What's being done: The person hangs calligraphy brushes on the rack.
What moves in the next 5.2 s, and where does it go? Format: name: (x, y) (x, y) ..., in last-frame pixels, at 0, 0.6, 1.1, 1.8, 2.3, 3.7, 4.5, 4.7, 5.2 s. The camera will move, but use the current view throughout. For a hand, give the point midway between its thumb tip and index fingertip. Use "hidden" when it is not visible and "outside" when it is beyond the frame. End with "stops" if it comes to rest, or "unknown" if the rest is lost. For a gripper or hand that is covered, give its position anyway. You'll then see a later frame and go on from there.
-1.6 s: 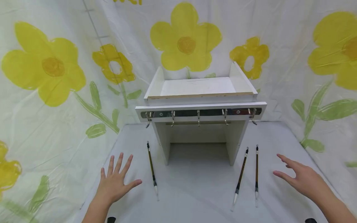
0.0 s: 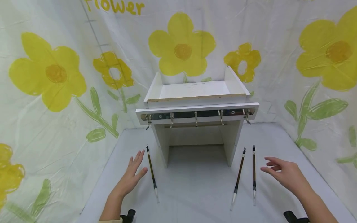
brown calligraphy brush: (254, 172) (254, 172) (254, 172) (254, 172) (254, 172) (256, 172) (260, 171) (260, 166) (257, 154)
left hand: (143, 159) (146, 154) (150, 147) (150, 137) (153, 136) (156, 136) stops
right hand: (260, 165) (260, 164) (259, 163) (257, 167) (254, 169) (253, 171) (256, 169) (256, 166) (254, 152)

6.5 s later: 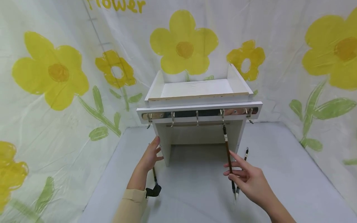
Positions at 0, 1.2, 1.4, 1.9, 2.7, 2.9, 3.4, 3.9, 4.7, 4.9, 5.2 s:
brown calligraphy brush: (230, 162) (230, 164) (233, 162) (229, 162) (228, 161) (231, 161) (232, 159) (230, 160) (227, 155) (224, 150) (222, 146)
right hand: (226, 164) (224, 165) (227, 169) (224, 168) (222, 165) (224, 166) (226, 163) (224, 164) (221, 158) (219, 154) (217, 152)

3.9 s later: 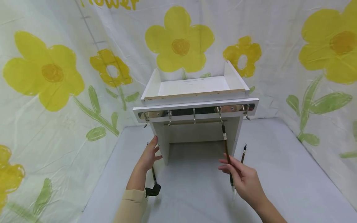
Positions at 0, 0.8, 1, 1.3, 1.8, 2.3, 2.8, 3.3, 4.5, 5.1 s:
brown calligraphy brush: (228, 157) (225, 152) (222, 147) (220, 143) stops
brown calligraphy brush: (240, 171) (240, 171) (240, 171) (240, 171) (240, 171) (240, 171) (240, 171) (240, 171) (244, 172) (246, 165)
right hand: (222, 161) (219, 156) (217, 152) (215, 149) (230, 145) (250, 142) (245, 149) (242, 156) (242, 163) (243, 158)

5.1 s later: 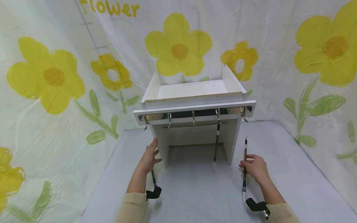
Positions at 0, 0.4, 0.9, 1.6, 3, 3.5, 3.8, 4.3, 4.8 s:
brown calligraphy brush: (245, 167) (246, 160) (248, 155) (250, 152) (212, 159) (201, 161) (199, 159) (197, 155) (191, 147)
right hand: (242, 160) (243, 152) (246, 147) (247, 146) (209, 157) (196, 159) (195, 156) (194, 153) (198, 151)

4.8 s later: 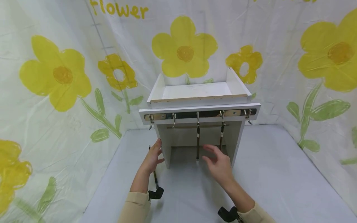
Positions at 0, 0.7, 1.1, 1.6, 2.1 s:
right hand: (201, 152) (236, 142) (243, 134) (239, 134) (237, 136)

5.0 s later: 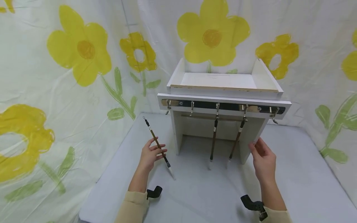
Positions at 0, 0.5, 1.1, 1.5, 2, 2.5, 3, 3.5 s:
olive-brown calligraphy brush: (158, 145) (156, 139) (165, 136) (178, 139) (186, 142) (187, 143) (187, 143) (190, 140)
left hand: (158, 143) (156, 137) (168, 136) (180, 141) (188, 145) stops

